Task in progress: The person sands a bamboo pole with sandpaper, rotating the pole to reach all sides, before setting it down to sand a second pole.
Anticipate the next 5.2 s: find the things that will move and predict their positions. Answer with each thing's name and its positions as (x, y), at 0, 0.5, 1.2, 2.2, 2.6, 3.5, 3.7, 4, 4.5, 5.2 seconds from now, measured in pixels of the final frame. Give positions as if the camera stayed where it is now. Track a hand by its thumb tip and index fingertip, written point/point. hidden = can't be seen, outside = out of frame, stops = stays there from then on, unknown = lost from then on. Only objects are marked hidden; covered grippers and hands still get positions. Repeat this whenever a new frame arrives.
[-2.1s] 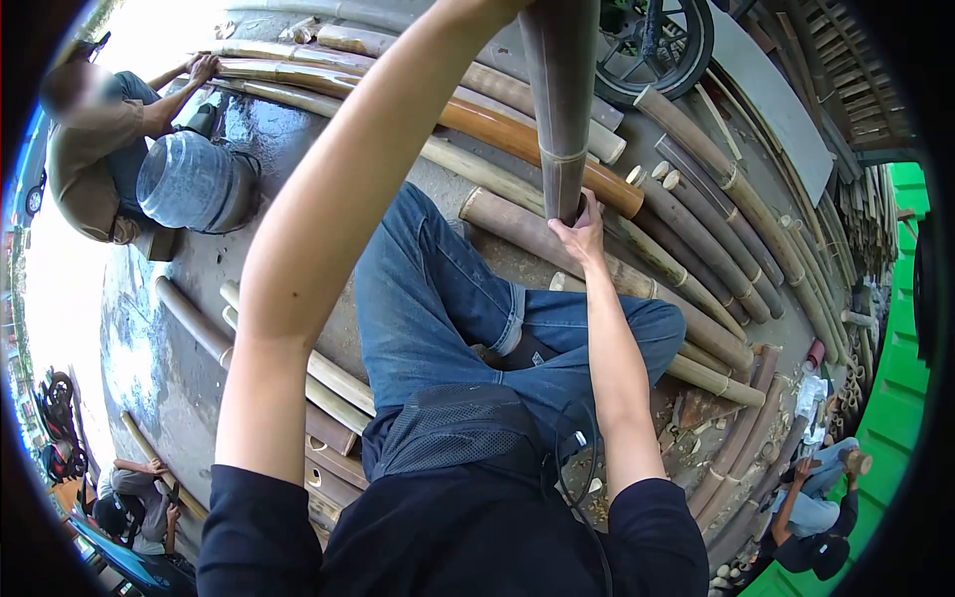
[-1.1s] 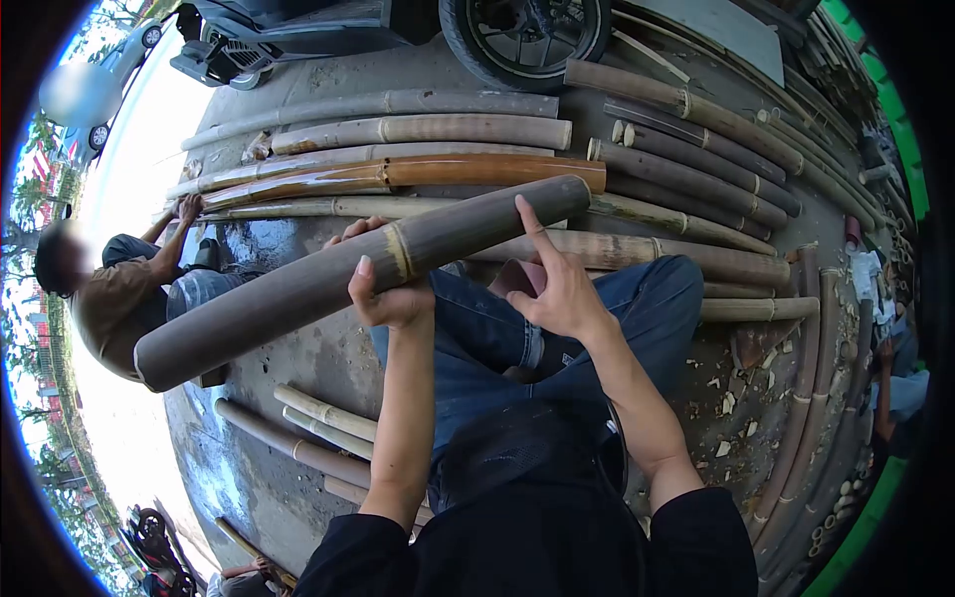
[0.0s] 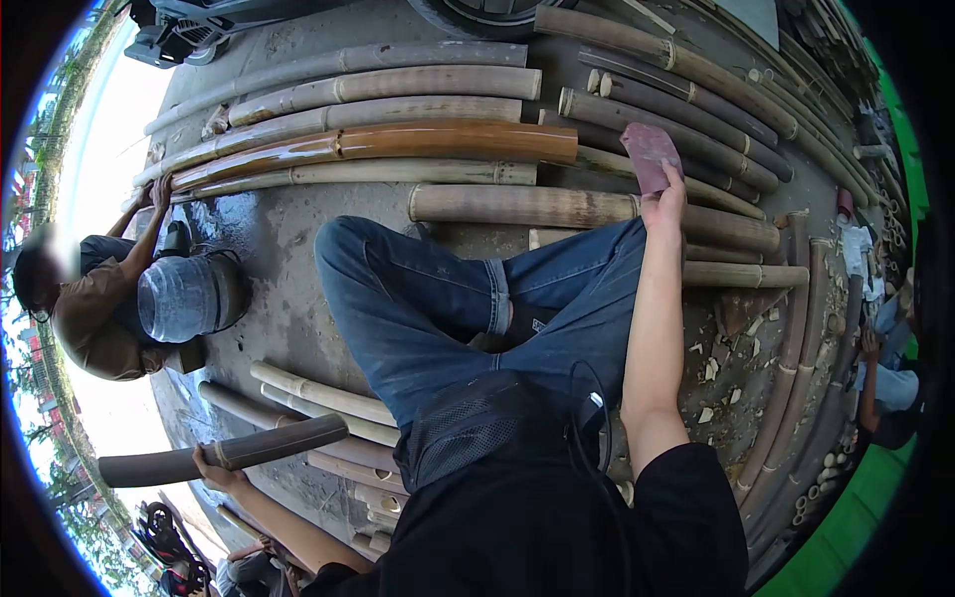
short dark bamboo pole: (227, 454) (315, 438) (341, 440) stops
sandpaper sheet: (651, 155) (659, 165) (674, 164) (690, 176) (628, 177) (392, 65) (480, 173) (454, 147) (491, 184) (466, 154)
longer brown bamboo pole: (675, 133) (675, 133) (675, 133) (861, 108) (62, 312) (576, 91) (657, 131) (632, 144) (537, 119) (506, 132)
left hand: (194, 447)/(200, 442) (326, 426)/(325, 433) (452, 126)/(432, 108) unknown
right hand: (664, 159)/(666, 150) (681, 160)/(672, 151) (697, 165)/(687, 156) (710, 183)/(701, 169) (656, 178)/(637, 161) (374, 172)/(398, 49) (466, 191)/(467, 154) (444, 211)/(446, 153) (467, 202)/(476, 174) (438, 187)/(446, 148)

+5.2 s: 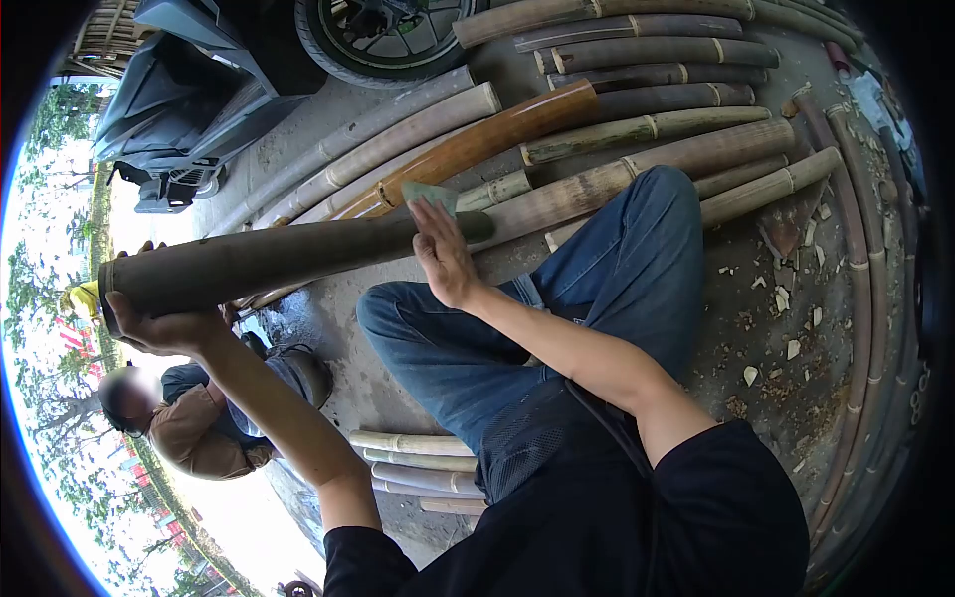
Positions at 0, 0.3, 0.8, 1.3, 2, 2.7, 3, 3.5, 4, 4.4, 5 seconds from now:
sandpaper sheet: (430, 203) (470, 203) (474, 209) (381, 230) (479, 223) (478, 222) (478, 229) (451, 239) (446, 220) (434, 233) (453, 230)
longer brown bamboo pole: (298, 255) (302, 247) (313, 269) (293, 298) (300, 296) (304, 299) (314, 296) (301, 298) (302, 296) (317, 305) (306, 306)
left hand: (112, 300)/(125, 253) (112, 285)/(124, 252) (124, 334)/(130, 284) (142, 389)/(129, 301) (139, 369)/(133, 337) (143, 378)/(134, 336) (143, 374)/(138, 340) (183, 360)/(163, 313) (202, 346)/(197, 311) (211, 381)/(197, 349) (199, 357)/(206, 340)
right hand: (416, 243)/(413, 204) (452, 224)/(451, 197) (446, 236)/(447, 207) (402, 267)/(388, 236) (460, 236)/(456, 220) (461, 250)/(467, 225) (446, 288)/(463, 228) (445, 283)/(445, 236) (449, 273)/(450, 218) (449, 290)/(441, 230) (452, 284)/(454, 225)

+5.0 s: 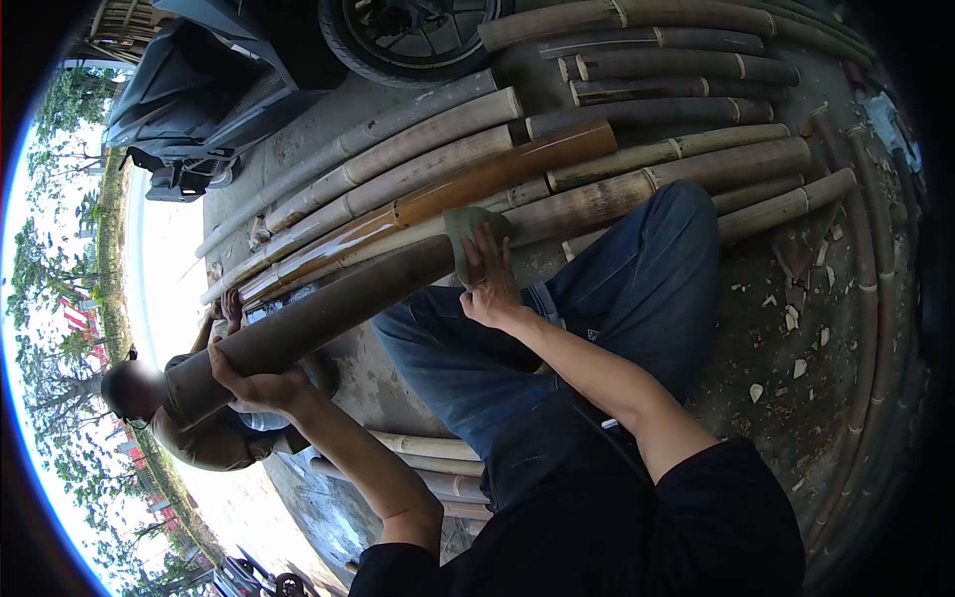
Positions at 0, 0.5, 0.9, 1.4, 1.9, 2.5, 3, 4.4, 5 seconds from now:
sandpaper sheet: (472, 234) (476, 232) (494, 230) (469, 255) (487, 208) (470, 223) (486, 221) (478, 224) (502, 215)
longer brown bamboo pole: (328, 310) (327, 314) (325, 326) (301, 329) (294, 303) (307, 320) (304, 331) stops
left hand: (209, 353)/(216, 334) (219, 361)/(213, 330) (249, 405)/(200, 335) (247, 366)/(225, 310) (236, 311)/(214, 281) (235, 357)/(222, 307) (256, 380)/(213, 327) (241, 382)/(208, 324) (260, 419)/(195, 337)
right hand: (468, 289)/(474, 230) (474, 285)/(480, 231) (488, 283)/(480, 231) (473, 303)/(465, 254) (488, 258)/(488, 211) (485, 281)/(476, 221) (490, 282)/(478, 219) (500, 276)/(479, 227) (489, 268)/(492, 214)

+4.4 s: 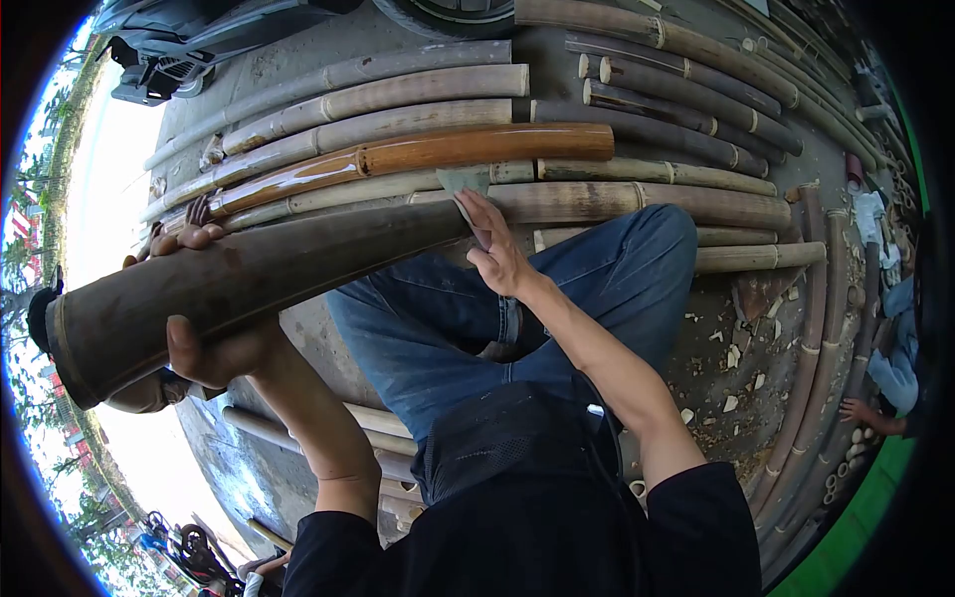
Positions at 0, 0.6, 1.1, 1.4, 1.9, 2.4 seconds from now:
sandpaper sheet: (466, 191) (491, 188) (498, 180) (494, 178) (467, 188) (453, 207)
longer brown bamboo pole: (269, 270) (270, 274) (277, 241) (281, 240) (288, 278) (298, 299)
left hand: (172, 329)/(143, 244) (195, 385)/(124, 260) (180, 243)/(176, 224) (173, 250)/(175, 221) (204, 359)/(160, 263) (202, 374)/(151, 263)
right hand: (474, 251)/(466, 194) (462, 240)/(482, 184) (464, 227)/(485, 177) (467, 230)/(481, 176) (467, 237)/(470, 183) (447, 256)/(454, 203)

